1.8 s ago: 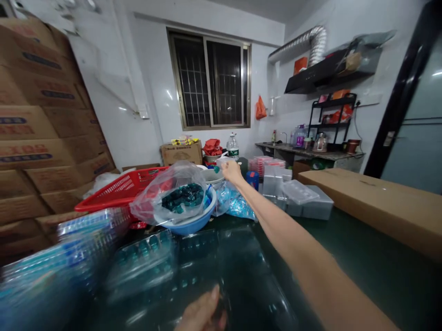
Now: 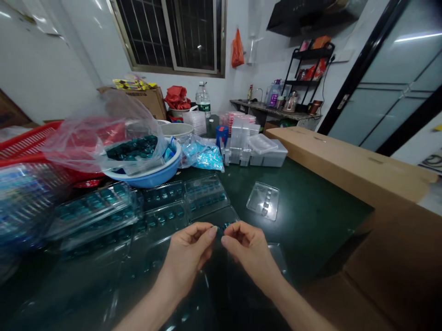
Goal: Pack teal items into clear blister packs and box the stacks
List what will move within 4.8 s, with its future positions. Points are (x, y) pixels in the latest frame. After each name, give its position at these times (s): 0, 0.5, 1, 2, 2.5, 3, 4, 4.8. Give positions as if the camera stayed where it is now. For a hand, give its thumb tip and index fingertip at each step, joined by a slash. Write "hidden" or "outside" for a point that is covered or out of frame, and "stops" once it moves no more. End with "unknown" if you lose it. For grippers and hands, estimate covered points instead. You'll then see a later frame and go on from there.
small teal piece: (221, 231) (205, 135) hidden hidden hidden hidden hidden hidden
small teal piece: hidden hidden hidden (218, 237) (232, 233) (236, 233) (248, 253) (254, 246)
left hand: (217, 228)/(216, 232) (174, 228)/(172, 239) (153, 213)/(160, 220) (217, 228)/(218, 231) (227, 234)/(227, 229) (235, 234)/(230, 234) (238, 254)/(254, 253) (245, 236)/(243, 251)
right hand: (226, 237)/(227, 239) (208, 127)/(207, 142) (172, 117)/(171, 116) (217, 240)/(218, 240) (230, 238)/(229, 242) (232, 243)/(232, 250) (244, 261)/(249, 262) (254, 255)/(250, 249)

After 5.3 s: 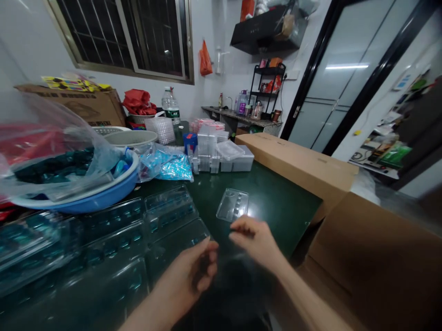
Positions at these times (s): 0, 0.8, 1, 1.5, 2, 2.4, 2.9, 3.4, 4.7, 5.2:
small teal piece: (231, 231) (239, 193) stops
small teal piece: hidden hidden hidden (210, 243) (218, 250) (233, 223) (238, 199) stops
small teal piece: hidden hidden hidden hidden hidden hidden hidden (195, 244) (209, 251) (210, 254)
left hand: (212, 242)/(215, 249) (194, 237)/(201, 240) (196, 239)/(200, 234) (205, 242)/(204, 247) (217, 250)/(217, 259) (212, 235)/(217, 242) (201, 236)/(205, 241) (190, 227)/(200, 232) (208, 255)/(206, 255) (215, 261)/(214, 256)
right hand: (234, 230)/(233, 225) (238, 191)/(240, 191) (237, 192)/(239, 192) (212, 249)/(210, 236) (221, 257)/(215, 248) (237, 225)/(233, 218) (242, 198)/(237, 197) (240, 201)/(234, 193) (215, 255)/(215, 254) (215, 255)/(216, 260)

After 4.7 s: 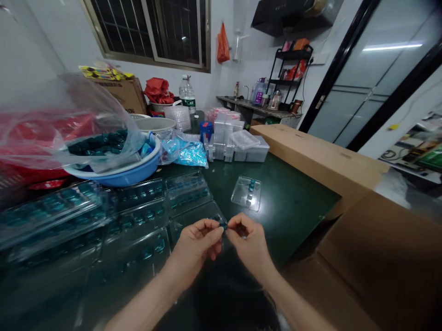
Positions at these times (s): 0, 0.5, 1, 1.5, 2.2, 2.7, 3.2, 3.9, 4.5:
small teal piece: (224, 225) (225, 227) (230, 233) (247, 219) (248, 188) hidden hidden (250, 190) (250, 190)
small teal piece: hidden hidden hidden hidden hidden hidden hidden (187, 213) (224, 222)
left hand: (223, 228)/(221, 228) (229, 235)/(227, 231) (228, 226)/(228, 236) (235, 221)/(237, 227) (198, 212)/(200, 214) (72, 110)/(76, 113) (97, 127)/(102, 130) (188, 216)/(190, 228) (218, 229)/(223, 238)
right hand: (229, 230)/(229, 229) (229, 229)/(229, 234) (234, 234)/(237, 242) (248, 219)/(247, 215) (251, 191)/(250, 194) (250, 192)/(249, 197) (249, 193)/(248, 196) (215, 216)/(207, 204) (227, 229)/(223, 218)

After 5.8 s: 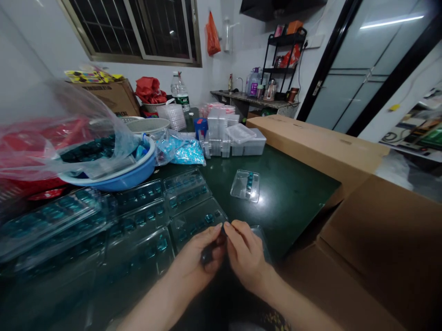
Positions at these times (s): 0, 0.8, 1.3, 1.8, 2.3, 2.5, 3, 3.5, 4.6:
small teal piece: (224, 226) (229, 234) (253, 185) (246, 189) stops
small teal piece: hidden hidden hidden hidden (210, 220) (218, 221) (249, 197) (247, 192) (246, 194)
left hand: (222, 227)/(222, 233) (228, 227)/(225, 238) (216, 220)/(221, 221) (207, 217)/(213, 224) (211, 221)/(212, 214) (214, 223)/(212, 219) (220, 230)/(220, 223) (213, 228)/(215, 225) (219, 223)/(221, 216)
right hand: (232, 240)/(224, 225) (233, 242)/(227, 231) (254, 190)/(251, 186) (250, 188)/(246, 187) (248, 191)/(243, 180) (228, 221)/(224, 211) (251, 201)/(250, 197) (249, 194)/(245, 194) (247, 197)/(245, 194)

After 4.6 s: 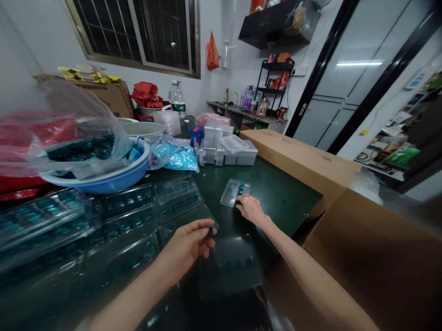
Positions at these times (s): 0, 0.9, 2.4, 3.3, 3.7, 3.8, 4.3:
small teal piece: hidden hidden (224, 227) (225, 235) (238, 205) (240, 200) (236, 201)
left hand: (211, 228)/(214, 222) (185, 216)/(185, 222) (198, 209)/(198, 207) (224, 231)/(225, 239) (224, 220)/(227, 222) (219, 221)/(221, 221) (208, 223)/(209, 222)
right hand: (238, 205)/(236, 201) (177, 153)/(178, 150) (225, 228)/(224, 225) (227, 235)/(227, 228) (238, 208)/(239, 204) (241, 202)/(241, 198) (239, 204)/(235, 200)

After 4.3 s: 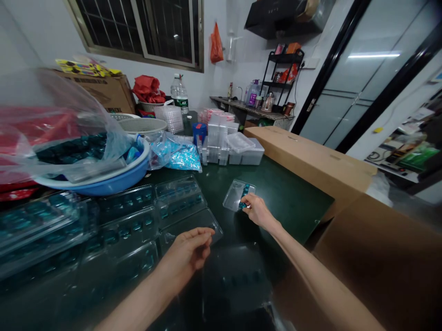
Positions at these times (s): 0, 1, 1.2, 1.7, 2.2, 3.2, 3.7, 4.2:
small teal piece: hidden hidden hidden hidden hidden (198, 241) (175, 265) (194, 259)
small teal piece: hidden hidden hidden hidden hidden (162, 258) (153, 268) (60, 279)
left hand: (213, 234)/(214, 232) (225, 215)/(225, 213) (227, 212)/(227, 209) (240, 204)/(240, 199) (243, 203)/(240, 205) (164, 274)/(178, 243) (149, 262)/(166, 266) (51, 280)/(74, 264)
right hand: (246, 209)/(241, 204) (238, 204)/(238, 205) (240, 201)/(239, 203) (248, 213)/(246, 213) (251, 219)/(248, 221) (210, 247)/(204, 242) (187, 265)/(181, 262) (199, 271)/(196, 275)

